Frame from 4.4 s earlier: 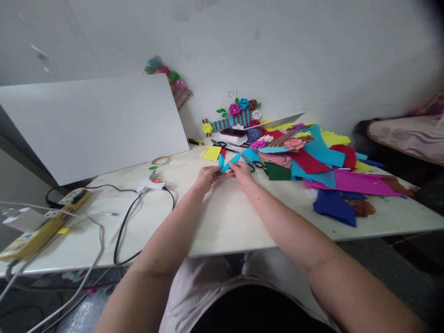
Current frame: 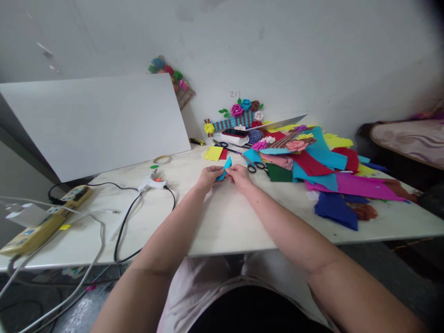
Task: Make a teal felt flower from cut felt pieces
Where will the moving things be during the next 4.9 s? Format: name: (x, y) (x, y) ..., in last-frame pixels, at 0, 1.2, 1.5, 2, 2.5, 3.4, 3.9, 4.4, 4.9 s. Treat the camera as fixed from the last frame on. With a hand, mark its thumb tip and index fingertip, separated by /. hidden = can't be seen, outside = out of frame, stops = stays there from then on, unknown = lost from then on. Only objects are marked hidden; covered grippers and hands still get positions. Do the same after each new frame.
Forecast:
left hand: (227, 171)/(227, 171) (221, 170)/(225, 166) (222, 171)/(224, 167) (221, 171)/(224, 168) (221, 171)/(224, 167) (220, 170)/(225, 161) (223, 171)/(227, 169) stops

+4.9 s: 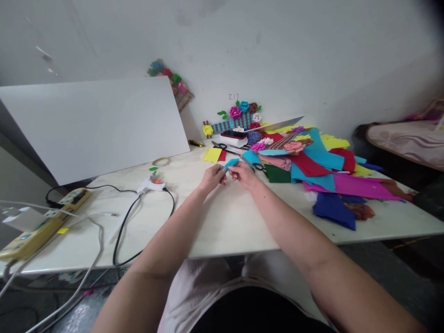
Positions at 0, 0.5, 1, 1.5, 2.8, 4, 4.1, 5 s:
folded teal felt petals: (230, 165) (233, 164) (234, 164) (233, 164) (233, 167) (230, 170) (230, 170) (247, 154)
left hand: (229, 169)/(226, 174) (229, 170)/(226, 175) (229, 167)/(225, 173) (228, 167)/(225, 174) (232, 171)/(227, 175) (233, 174)/(228, 178) (233, 173)/(227, 178) (244, 156)/(239, 162)
right hand: (228, 167)/(232, 168) (226, 166)/(232, 170) (227, 165)/(232, 171) (228, 162)/(231, 168) (228, 162)/(234, 169) (225, 167)/(232, 174) (225, 167)/(232, 174) (239, 153)/(245, 160)

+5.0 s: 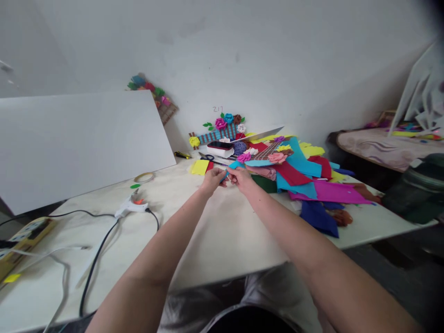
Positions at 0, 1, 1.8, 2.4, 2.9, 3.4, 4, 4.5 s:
folded teal felt petals: (232, 167) (215, 165) (217, 165) (219, 165) (218, 165) stops
woven mat with felt flowers: (264, 154) (264, 154) (288, 154) stops
left hand: (230, 170)/(225, 176) (216, 165)/(215, 171) (218, 166)/(216, 171) (219, 166)/(217, 171) (218, 165)/(216, 172) stops
right hand: (225, 168)/(231, 173) (233, 158)/(233, 159) (274, 150)/(264, 153) (237, 157)/(238, 156) unknown

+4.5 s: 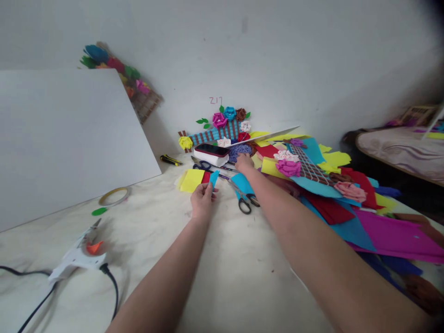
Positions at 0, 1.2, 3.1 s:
folded teal felt petals: (214, 179) (207, 181) (177, 187)
left hand: (213, 182)/(213, 188) (205, 182)/(205, 188) (178, 191)/(178, 195)
right hand: (237, 162)/(236, 160) (236, 140)/(234, 136) (236, 187)/(245, 198)

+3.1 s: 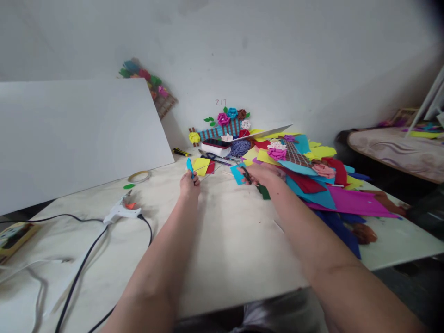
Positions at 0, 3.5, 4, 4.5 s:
folded teal felt petals: (190, 166) (183, 168) (218, 148) (223, 145)
black-handled scissors: (245, 175) hidden (235, 158) (231, 160)
left hand: (191, 170)/(190, 172) (185, 171)/(185, 174) (218, 150)/(219, 151) (223, 149)/(222, 152)

